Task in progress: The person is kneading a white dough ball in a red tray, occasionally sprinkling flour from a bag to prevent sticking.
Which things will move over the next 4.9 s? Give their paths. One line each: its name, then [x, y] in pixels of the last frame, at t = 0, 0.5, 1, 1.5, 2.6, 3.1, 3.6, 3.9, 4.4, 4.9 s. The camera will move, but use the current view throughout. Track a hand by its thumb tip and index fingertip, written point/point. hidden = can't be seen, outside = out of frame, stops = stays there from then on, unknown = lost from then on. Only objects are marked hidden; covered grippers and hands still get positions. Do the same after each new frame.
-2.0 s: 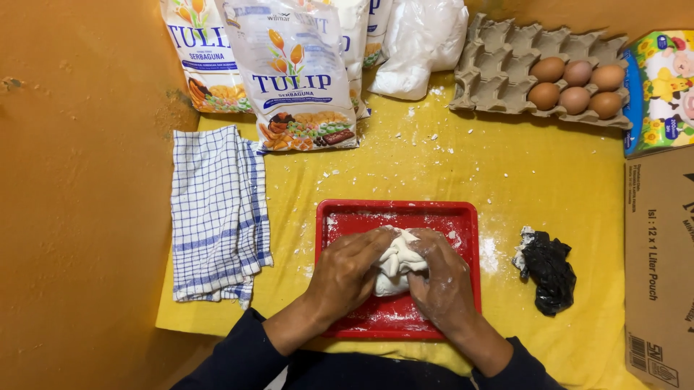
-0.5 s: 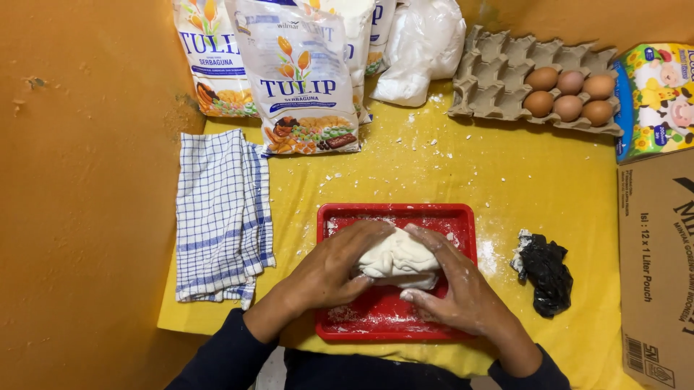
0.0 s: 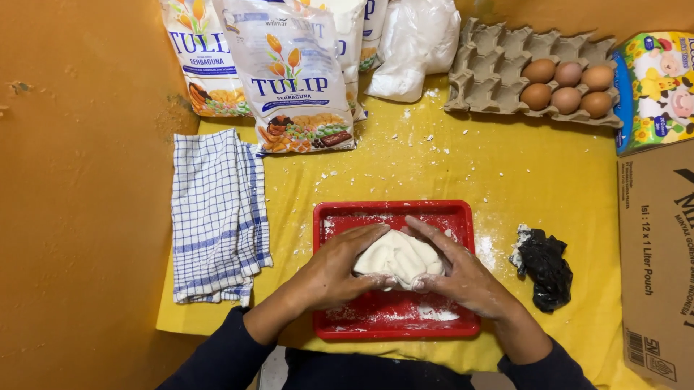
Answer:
white dough ball: [398, 260] [397, 258] [392, 264] [395, 261] [394, 280] [393, 273] [395, 272] [392, 271] [403, 278] [386, 266]
left hand: [387, 281]/[388, 226] [376, 263]/[390, 228] [348, 294]/[366, 221] [356, 281]/[358, 225] [368, 271]/[399, 246] [383, 243]/[385, 259] [375, 247]/[380, 227] [394, 307]/[362, 236] [381, 301]/[384, 244] [381, 274]/[371, 225]
right hand: [407, 290]/[404, 223] [398, 269]/[404, 229] [424, 309]/[422, 221] [418, 302]/[430, 239] [390, 302]/[420, 226] [406, 236]/[388, 247] [424, 233]/[384, 227] [392, 313]/[412, 231] [395, 303]/[417, 254] [401, 270]/[390, 230]

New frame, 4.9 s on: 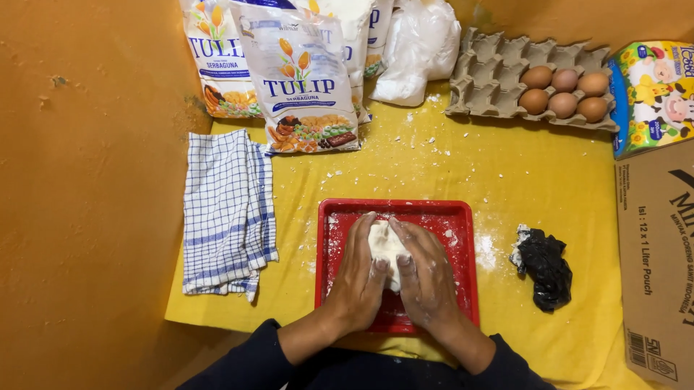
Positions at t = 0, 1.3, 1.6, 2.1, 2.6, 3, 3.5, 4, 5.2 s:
white dough ball: [387, 253] [389, 257] [387, 265] [389, 268] [393, 270] [393, 273] [402, 274] [392, 271] [382, 255]
left hand: [382, 258]/[373, 216] [373, 247]/[383, 212] [383, 297]/[377, 225] [386, 271]/[387, 229] [388, 277]/[380, 217] [371, 235]/[385, 255] [393, 259]/[398, 229] [389, 227]/[396, 228] [384, 276]/[380, 214]
right hand: [401, 257]/[392, 222] [398, 270]/[397, 229] [382, 310]/[394, 256] [395, 289]/[398, 267] [399, 292]/[405, 242] [413, 241]/[407, 235] [419, 246]/[402, 240] [398, 241]/[395, 246] [385, 242]/[400, 232]

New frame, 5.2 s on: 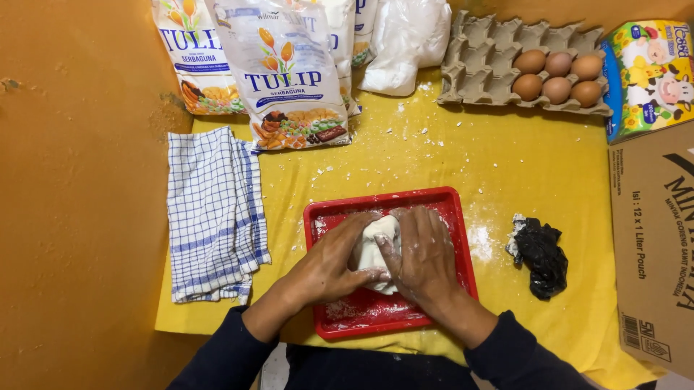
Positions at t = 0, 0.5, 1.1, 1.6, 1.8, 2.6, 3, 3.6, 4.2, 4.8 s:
white dough ball: [380, 255] [385, 247] [386, 246] [393, 262] [391, 268] [389, 258] [386, 255] [384, 256] [384, 259] [384, 278]
left hand: [382, 277]/[376, 212] [372, 233]/[386, 217] [367, 286]/[380, 249] [378, 297]/[373, 256] [384, 296]/[383, 264] [381, 220]/[368, 248] [378, 236]/[375, 221] [376, 215]/[369, 239] [376, 221]/[383, 220] [376, 308]/[377, 245]
right hand: [382, 242]/[397, 230] [381, 208]/[405, 221] [397, 299]/[404, 231] [400, 301]/[408, 248] [395, 304]/[404, 260] [393, 214]/[401, 249] [395, 230]/[394, 223] [388, 207]/[391, 239] [393, 224]/[382, 233] [395, 311]/[381, 253]

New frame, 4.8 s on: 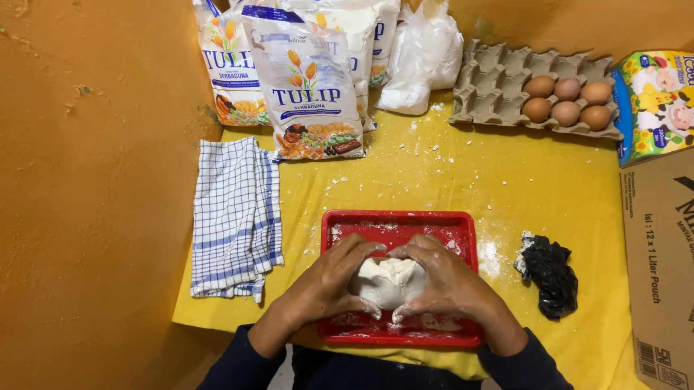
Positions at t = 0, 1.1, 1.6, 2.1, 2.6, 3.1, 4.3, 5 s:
white dough ball: [389, 282] [397, 273] [386, 266] [395, 263] [390, 260] [393, 270] [396, 258] [397, 279]
left hand: [380, 309]/[383, 247] [388, 254]/[379, 265] [363, 222]/[364, 258] [355, 249]/[365, 231] [360, 239]/[366, 225] [388, 291]/[397, 250] [389, 235]/[374, 242] [394, 284]/[380, 246]
right hand: [399, 316]/[387, 259] [383, 302]/[405, 278] [398, 231]/[416, 261] [363, 273]/[383, 245] [379, 222]/[391, 247] [407, 298]/[414, 252] [408, 238]/[418, 253] [410, 279]/[423, 257]

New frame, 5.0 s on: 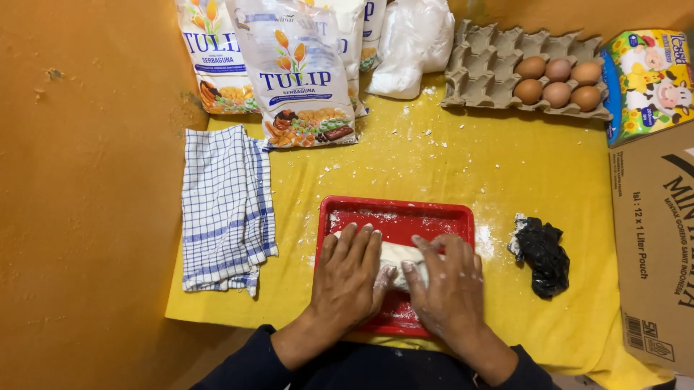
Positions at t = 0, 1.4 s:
white dough ball: [395, 264] [393, 280]
left hand: [392, 270]/[377, 232] [384, 259]/[382, 231]
right hand: [408, 264]/[420, 242] [401, 313]/[413, 298]

